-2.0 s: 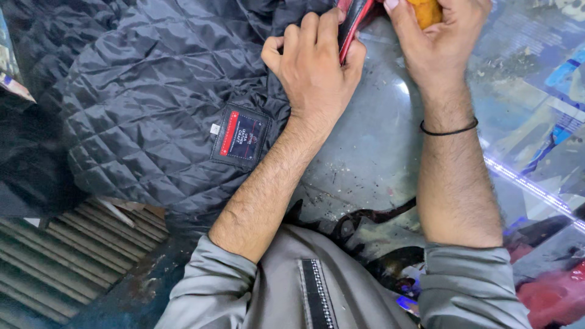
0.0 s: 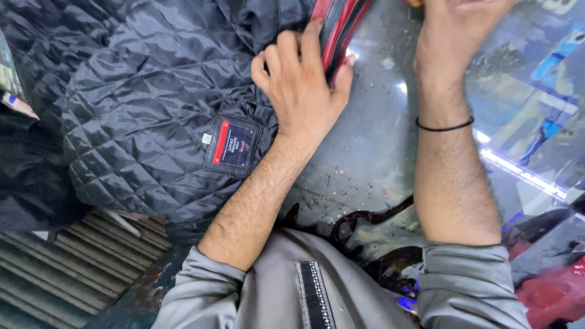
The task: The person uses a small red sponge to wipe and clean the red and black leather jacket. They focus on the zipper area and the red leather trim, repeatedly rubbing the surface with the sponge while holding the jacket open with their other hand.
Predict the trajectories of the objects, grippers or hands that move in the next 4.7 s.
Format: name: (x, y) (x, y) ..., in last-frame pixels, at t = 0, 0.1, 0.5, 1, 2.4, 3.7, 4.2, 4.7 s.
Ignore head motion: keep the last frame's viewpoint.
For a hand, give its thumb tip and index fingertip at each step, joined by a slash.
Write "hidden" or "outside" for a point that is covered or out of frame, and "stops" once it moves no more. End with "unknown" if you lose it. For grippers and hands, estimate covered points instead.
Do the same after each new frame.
red and black leather jacket: (174, 101) (178, 100) (175, 93) (163, 10) outside outside outside outside
red and yellow sponge: hidden (396, 7) outside outside outside outside outside outside
left hand: (346, 65)/(313, 23) (344, 70)/(313, 23) (348, 74)/(325, 23) outside outside outside outside outside

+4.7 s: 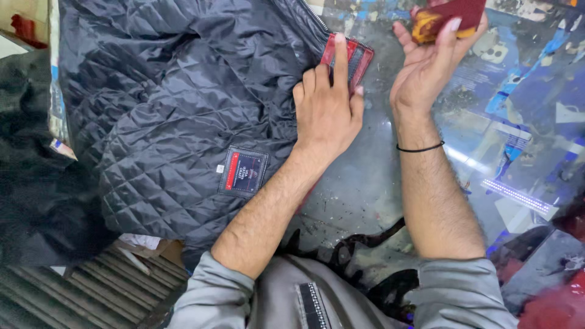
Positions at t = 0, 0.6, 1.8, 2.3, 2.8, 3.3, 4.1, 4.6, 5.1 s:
red and black leather jacket: (187, 110) (190, 103) (199, 107) (202, 107) (204, 108) (200, 108) (165, 126) (155, 102) (162, 101)
red and yellow sponge: (448, 18) (450, 23) (452, 31) (448, 38) (444, 45) (439, 37) outside (365, 163) (360, 154)
left hand: (358, 93)/(337, 37) (373, 147)/(374, 98) (376, 108)/(384, 62) (350, 165)/(340, 119) (364, 144)/(361, 98) (307, 125)/(301, 80) (282, 137)/(275, 110) (300, 115)/(280, 93) (315, 110)/(295, 91)
right hand: (457, 25)/(473, 3) (461, 27)/(475, 6) (464, 32)/(484, 9) (464, 37)/(489, 12) (462, 40)/(479, 21) (455, 30)/(459, 15) outside (377, 171)/(370, 145) (370, 155)/(364, 136)

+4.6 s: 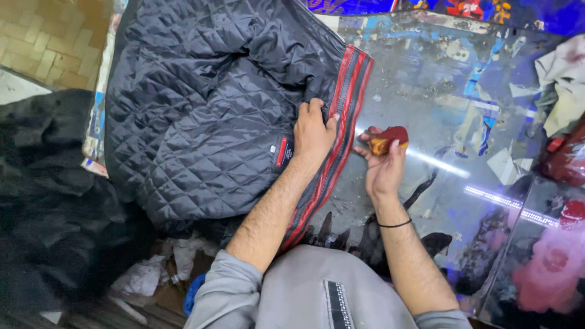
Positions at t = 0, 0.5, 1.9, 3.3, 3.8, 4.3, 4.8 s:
red and black leather jacket: (229, 114) (230, 116) (222, 99) stops
red and yellow sponge: (388, 141) (380, 141) (364, 123) (363, 131) (365, 140) (360, 137) (369, 116)
left hand: (335, 117)/(320, 103) (342, 118)/(327, 106) (334, 132)/(323, 124) stops
right hand: (399, 141)/(388, 129) (389, 138)/(381, 129) (371, 137)/(369, 111) (363, 137)/(356, 125) (368, 148)/(357, 136) (361, 146)/(352, 133) (370, 123)/(363, 109)

